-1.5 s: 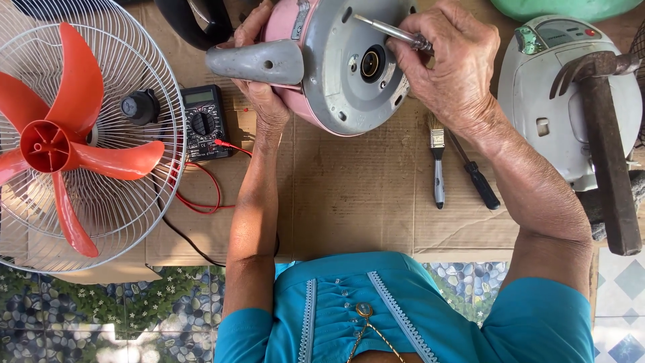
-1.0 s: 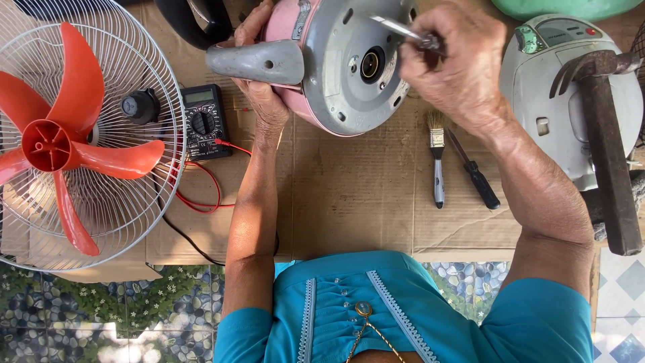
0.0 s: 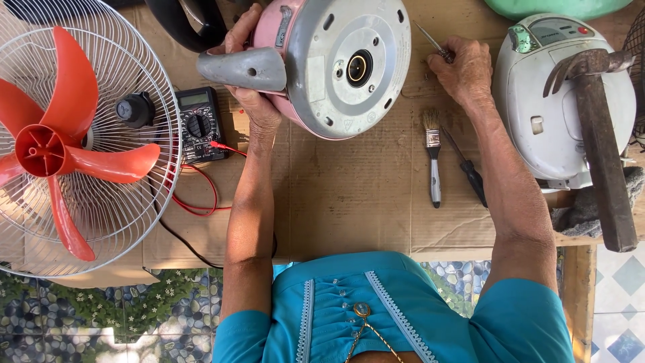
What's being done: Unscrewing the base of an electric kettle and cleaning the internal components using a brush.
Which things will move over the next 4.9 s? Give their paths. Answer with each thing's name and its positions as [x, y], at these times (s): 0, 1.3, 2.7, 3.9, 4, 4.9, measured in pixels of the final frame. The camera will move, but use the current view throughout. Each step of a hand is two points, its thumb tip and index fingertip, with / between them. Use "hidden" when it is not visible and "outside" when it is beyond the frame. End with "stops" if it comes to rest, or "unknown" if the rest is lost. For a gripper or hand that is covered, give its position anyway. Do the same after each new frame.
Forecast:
clear-handled tester screwdriver: [438, 47] [425, 111] [416, 100] [436, 98] [439, 94] [430, 98]
left hand: [247, 69]/[254, 14] [238, 84]/[255, 16] [245, 80]/[253, 15] [241, 89]/[253, 17] [243, 87]/[254, 16] [247, 87]/[255, 15]
right hand: [432, 58]/[438, 57] [429, 119]/[435, 107] [430, 97]/[450, 114] [432, 116]/[455, 79] [441, 107]/[465, 83] [441, 103]/[449, 114]

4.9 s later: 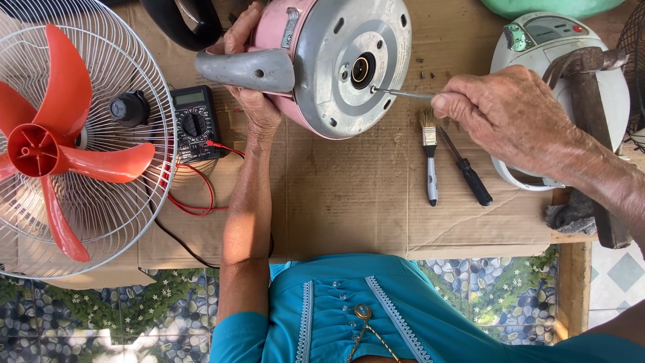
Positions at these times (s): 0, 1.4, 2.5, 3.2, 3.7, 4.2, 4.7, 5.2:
round grey kettle base cover: [355, 67] [360, 64] [357, 64] [356, 52] [354, 56] [352, 56] [355, 56] [349, 54]
clear-handled tester screwdriver: [427, 97] [412, 92] [403, 95] [413, 80] [405, 82] [413, 78] [433, 67] [425, 80]
small metal screw: [373, 89] [378, 85] [371, 87] [373, 74] stops
left hand: [244, 86]/[252, 13] [254, 90]/[256, 16] [247, 85]/[251, 17] [248, 63]/[253, 6] [244, 83]/[250, 13] [241, 83]/[252, 12] [246, 83]/[254, 12] [243, 69]/[274, 30]
right hand: [438, 102]/[446, 113] [442, 80]/[459, 100] [439, 92]/[426, 82] [421, 69]/[454, 86] [421, 72]/[451, 98] [468, 64]/[453, 74] [414, 73]/[428, 78] [437, 106]/[422, 74]

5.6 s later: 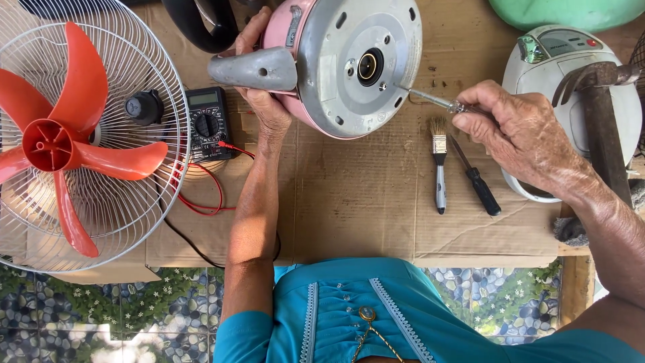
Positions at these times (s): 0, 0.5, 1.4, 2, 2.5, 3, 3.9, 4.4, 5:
pink electric kettle: [322, 61] [327, 62] [333, 66] [336, 70] [334, 65] [333, 63] [338, 63] [337, 61] [330, 60]
round grey kettle base cover: [362, 64] [365, 64] [373, 67] [377, 73] [375, 70] [374, 68] [380, 68] [379, 66] [369, 64]
clear-handled tester screwdriver: [450, 105] [444, 106] [443, 91] [434, 109] [462, 94] [452, 92] [441, 82] [409, 100] [489, 48]
small metal screw: [382, 87] [386, 88] [390, 89] [392, 97] [391, 93] [390, 92] [396, 90] [396, 87] [467, 52]
left hand: [261, 72]/[265, 18] [269, 68]/[274, 19] [270, 73]/[258, 39] [272, 90]/[278, 21] [267, 95]/[274, 20] [266, 91]/[272, 19] [272, 93]/[277, 15] [270, 87]/[277, 14] [275, 65]/[292, 27]
right hand: [460, 122]/[463, 107] [457, 117]/[454, 118] [446, 100]/[490, 91] [494, 80]/[482, 119] [479, 94]/[500, 91] [471, 99]/[489, 92] [433, 83]/[433, 94] [401, 90]/[407, 86] [480, 54]/[484, 53]

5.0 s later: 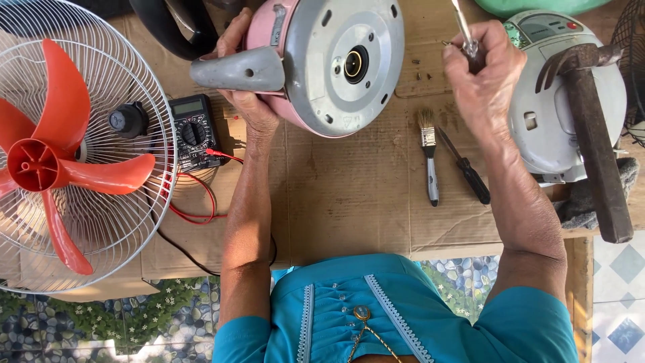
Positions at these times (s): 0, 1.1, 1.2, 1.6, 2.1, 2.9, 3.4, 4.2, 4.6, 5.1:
pink electric kettle: [306, 61] [300, 64] [302, 64] [301, 64] [293, 68] [298, 82] stops
round grey kettle base cover: [347, 63] [339, 66] [341, 66] [340, 66] [330, 68] [333, 83] [330, 89] stops
clear-handled tester screwdriver: [467, 38] [441, 49] [452, 41] [470, 42] [398, 54] [401, 84] [418, 87] [394, 114] stops
small metal screw: [445, 43] [413, 68] stops
left hand: [252, 69]/[266, 30] [230, 97]/[255, 35] [232, 89]/[251, 28] [234, 84]/[254, 30] [214, 101]/[256, 46] [231, 102]/[236, 40] [232, 91]/[234, 49] [235, 99]/[233, 46] [236, 96]/[233, 48] [227, 88]/[233, 43]
right hand: [458, 45]/[462, 43] [439, 72]/[448, 60] [457, 64]/[451, 55] [465, 65]/[451, 52] [414, 71]/[399, 43] [411, 86]/[427, 75] [415, 99]/[451, 86] [389, 133]/[405, 114] [396, 144]/[409, 123] [400, 127]/[399, 117]

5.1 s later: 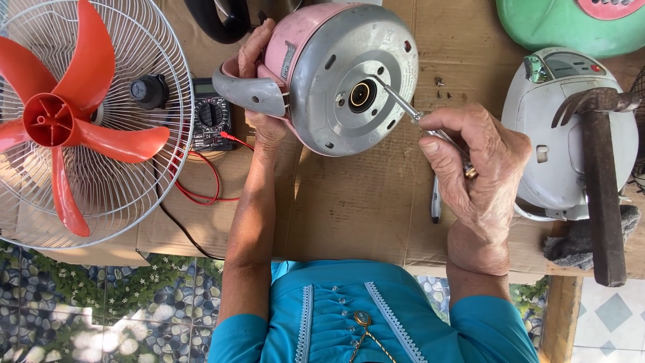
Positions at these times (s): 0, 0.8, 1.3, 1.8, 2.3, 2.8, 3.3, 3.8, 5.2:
pink electric kettle: [324, 77] [325, 77] [324, 78] [326, 77] [326, 80] [327, 81] [326, 79] [323, 80] [303, 70]
clear-handled tester screwdriver: [423, 121] [475, 120] [434, 117] [435, 105] [448, 102] [404, 149] [380, 174] stops
left hand: [258, 72]/[271, 30] [260, 73]/[272, 30] [260, 76]/[271, 33] [263, 68]/[271, 31] [262, 83]/[272, 32] [265, 77]/[274, 34] [262, 71]/[273, 34] [266, 76]/[272, 32] [241, 85]/[280, 20]
right hand: [424, 135]/[423, 126] [469, 149]/[486, 127] [423, 125]/[443, 119] [417, 119]/[438, 105] [449, 105]/[459, 93] [408, 178]/[396, 166] [374, 196]/[379, 164] [349, 90]/[367, 2] [361, 90]/[403, 3]

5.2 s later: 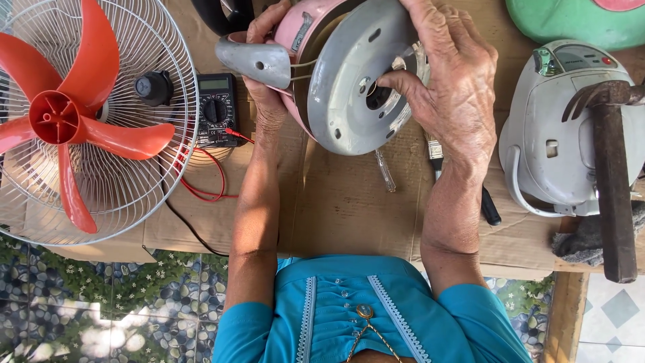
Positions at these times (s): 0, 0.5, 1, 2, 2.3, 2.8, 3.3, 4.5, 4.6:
pink electric kettle: [307, 63] [332, 68] [334, 70] [338, 66] stops
round grey kettle base cover: [369, 79] [436, 55] [487, 28] [446, 31] [439, 31] stops
right hand: [367, 81]/outside [465, 40]/outside [500, 15]/outside [430, 12]/[431, 4] [416, 61]/[413, 54] [409, 70]/[409, 61] [472, 67]/[464, 68] [456, 83]/[465, 77] [447, 92]/[450, 91]

